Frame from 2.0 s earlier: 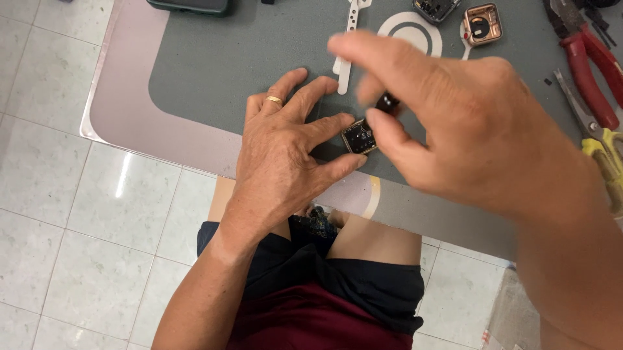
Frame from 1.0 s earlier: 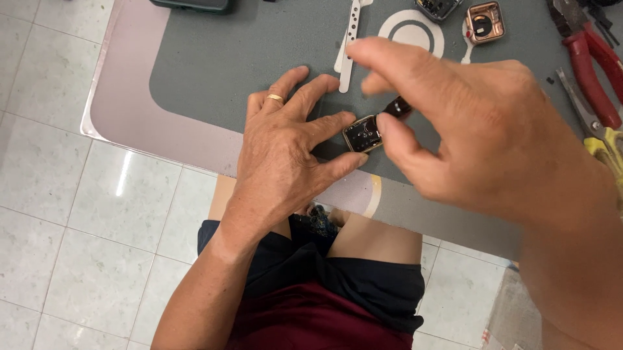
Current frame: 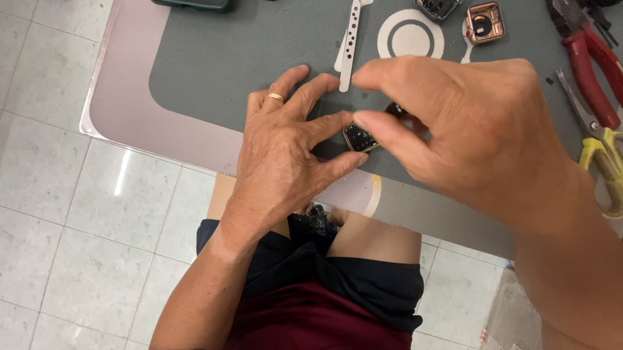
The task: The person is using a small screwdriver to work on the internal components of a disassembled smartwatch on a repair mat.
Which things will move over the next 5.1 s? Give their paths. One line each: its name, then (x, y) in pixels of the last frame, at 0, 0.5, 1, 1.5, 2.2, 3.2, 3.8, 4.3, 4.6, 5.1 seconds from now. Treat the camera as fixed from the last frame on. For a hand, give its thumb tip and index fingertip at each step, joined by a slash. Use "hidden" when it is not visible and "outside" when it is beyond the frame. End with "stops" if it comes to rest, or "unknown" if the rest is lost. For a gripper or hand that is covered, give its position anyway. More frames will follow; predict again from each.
small black screwdriver: (397, 111) (394, 114) (399, 118) (410, 106) (408, 109) (394, 120) (393, 119) (391, 118) (395, 114) (402, 108)
right hand: (362, 104)/(370, 84) (403, 110)/(358, 75) (370, 102)/(376, 95) (390, 94)/(377, 68) (393, 95)/(376, 72) (395, 106)/(352, 81) (390, 117)/(345, 104) (387, 110)/(350, 88) (392, 120)/(342, 100) (389, 93)/(361, 71)

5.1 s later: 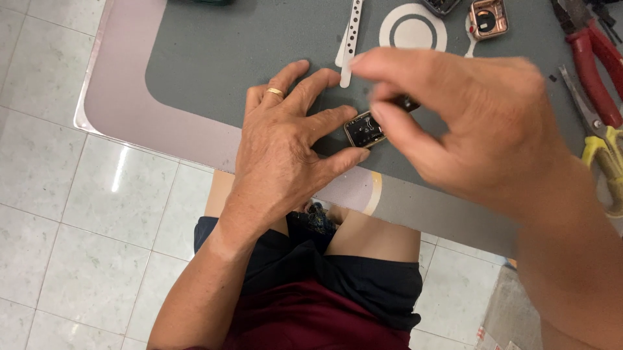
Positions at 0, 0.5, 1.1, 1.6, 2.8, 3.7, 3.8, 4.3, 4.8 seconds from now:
left hand: (364, 148)/(353, 119) (367, 149)/(352, 119) (367, 150)/(353, 118) (364, 148)/(363, 109) (288, 196)/(272, 173) (268, 227)/(252, 207) (270, 226)/(252, 202) (296, 209)/(283, 193) (360, 161)/(353, 124)
right hand: (392, 89)/(363, 65) (377, 89)/(374, 72) (376, 85)/(373, 67) (376, 100)/(347, 90) (272, 138)/(231, 154) (248, 178)/(192, 198) (257, 193)/(186, 212) (278, 168)/(257, 176) (379, 118)/(340, 97)

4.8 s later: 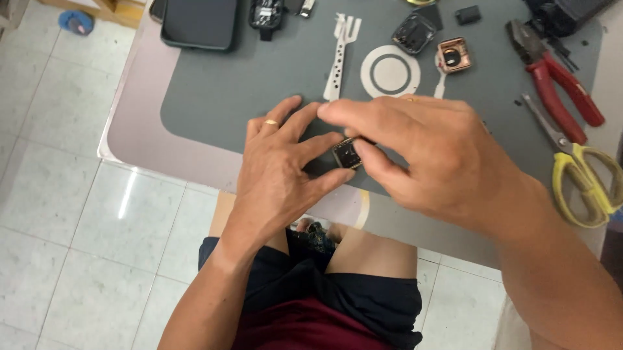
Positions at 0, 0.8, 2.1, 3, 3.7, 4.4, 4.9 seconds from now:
right hand: (362, 132)/(329, 115) (378, 109)/(360, 100) (387, 116)/(350, 94) (388, 129)/(348, 109) (361, 119)/(354, 104) (371, 113)/(362, 94) (378, 118)/(347, 104)

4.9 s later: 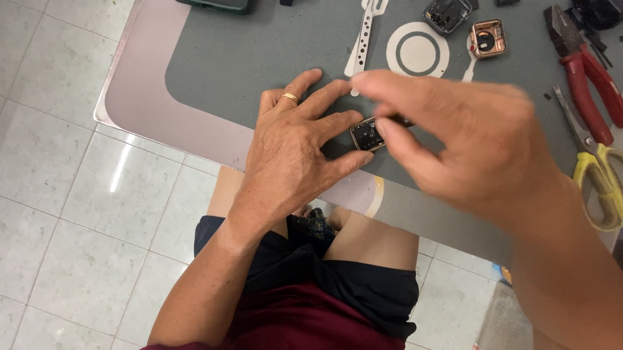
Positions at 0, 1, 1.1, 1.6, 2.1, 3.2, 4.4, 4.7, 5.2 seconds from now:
small black screwdriver: (402, 122) (410, 114) (411, 113) (410, 110) (403, 116) (405, 118) (404, 118) (403, 120) (412, 114)
right hand: (394, 103)/(364, 86) (383, 95)/(380, 75) (393, 92)/(375, 72) (399, 97)/(375, 72) (404, 108)/(367, 81) (392, 109)/(369, 75) (394, 104)/(368, 84) (404, 113)/(365, 88) (405, 108)/(384, 58)

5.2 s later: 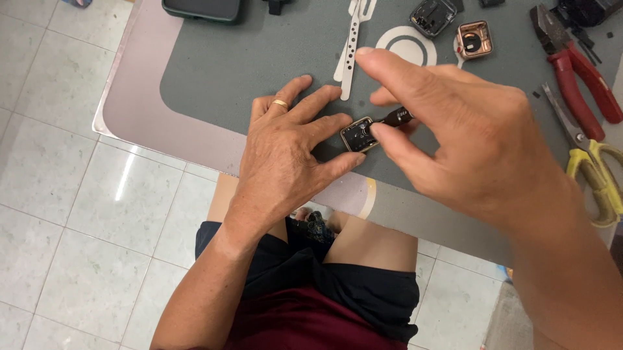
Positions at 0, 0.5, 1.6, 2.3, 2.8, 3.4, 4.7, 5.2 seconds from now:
right hand: (391, 111)/(366, 65) (370, 104)/(368, 71) (380, 100)/(370, 68) (390, 102)/(360, 71) (386, 100)/(362, 73) (370, 98)/(369, 75) (388, 102)/(358, 74) (403, 111)/(361, 64)

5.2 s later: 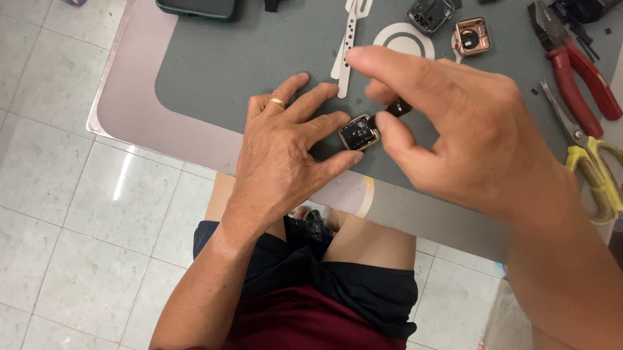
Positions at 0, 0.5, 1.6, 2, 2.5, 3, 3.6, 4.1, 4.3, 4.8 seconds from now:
right hand: (400, 108)/(358, 60) (371, 90)/(380, 70) (403, 114)/(349, 85) (367, 101)/(367, 68) (393, 107)/(358, 74) (411, 115)/(359, 68) (404, 113)/(360, 63) (406, 110)/(366, 59) (389, 95)/(375, 50) (379, 112)/(373, 48)

